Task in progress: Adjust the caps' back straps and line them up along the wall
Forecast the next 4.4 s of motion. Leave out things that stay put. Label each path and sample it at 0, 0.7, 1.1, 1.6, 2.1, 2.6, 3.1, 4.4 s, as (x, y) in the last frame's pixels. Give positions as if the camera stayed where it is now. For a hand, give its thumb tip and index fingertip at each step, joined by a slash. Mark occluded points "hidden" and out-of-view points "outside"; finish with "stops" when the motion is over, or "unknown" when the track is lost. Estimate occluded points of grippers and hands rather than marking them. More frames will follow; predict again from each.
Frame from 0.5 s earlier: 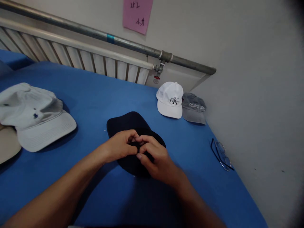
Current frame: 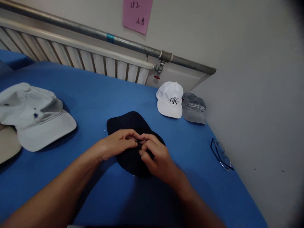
right hand: (143, 151)/(143, 154) (144, 147)/(143, 150) (144, 145)/(143, 149) (142, 148)/(139, 149) (142, 147)/(139, 147) (143, 145)/(140, 146) (145, 143)/(141, 144) (148, 148)/(145, 141)

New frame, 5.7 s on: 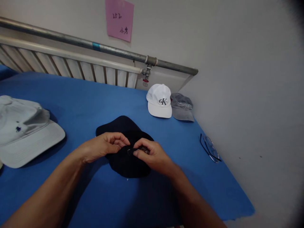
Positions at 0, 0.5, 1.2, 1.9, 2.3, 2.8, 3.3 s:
dark navy baseball cap: (127, 147) (127, 146) (128, 143) (129, 146) (127, 147) (127, 149) (129, 159)
left hand: (125, 149)/(129, 145) (122, 146)/(126, 141) (129, 141)/(130, 139) (121, 152)/(125, 157) (129, 154)/(126, 157) (124, 150)/(119, 154) (121, 165)/(125, 162)
right hand: (135, 152)/(135, 152) (135, 152)/(133, 151) (139, 146)/(137, 146) (144, 150)/(149, 147) (144, 142)/(143, 142) (151, 146)/(150, 146) (153, 146)/(154, 144)

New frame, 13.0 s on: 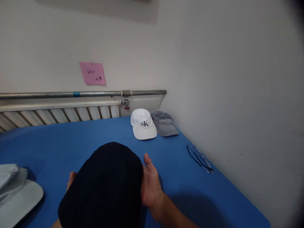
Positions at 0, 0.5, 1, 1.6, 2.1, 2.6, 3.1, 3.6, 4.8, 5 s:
dark navy baseball cap: (107, 190) (110, 189) (110, 193) (109, 191) (111, 191) (107, 194) (111, 194) (108, 195) (66, 182) (74, 177)
right hand: (144, 154)/(125, 161) (147, 150)/(129, 160) (137, 152)/(120, 160) (132, 158)/(126, 156) (130, 159)/(125, 163) unknown

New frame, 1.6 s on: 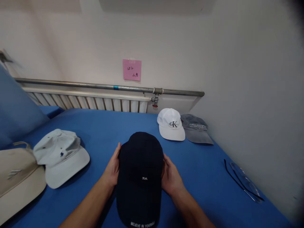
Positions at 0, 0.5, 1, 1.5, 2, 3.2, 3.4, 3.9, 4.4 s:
dark navy baseball cap: (140, 176) (142, 176) (142, 177) (142, 178) (141, 179) (112, 156) (117, 154) (126, 149) (126, 147)
left hand: (124, 144)/(138, 148) (121, 146)/(135, 142) (119, 147)/(130, 148) (125, 156)/(135, 155) (123, 164)/(132, 162) (89, 141)/(100, 132) (92, 140)/(101, 133) (113, 145)/(117, 140) (121, 148)/(126, 143)

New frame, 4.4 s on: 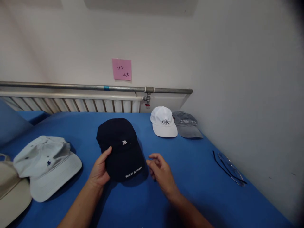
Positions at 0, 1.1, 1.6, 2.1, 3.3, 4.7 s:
dark navy baseball cap: (120, 148) (138, 167) (138, 167) (138, 168) (136, 172) (128, 187)
left hand: (115, 150)/(119, 144) (133, 162)/(138, 160) (135, 161)/(139, 159) (133, 161)/(138, 160) (129, 165)/(135, 167) (120, 187)/(125, 184)
right hand: (146, 160)/(148, 160) (144, 167)/(144, 163) (147, 164)/(147, 168) (143, 168)/(144, 164) (155, 163)/(151, 164) (159, 167)/(157, 173)

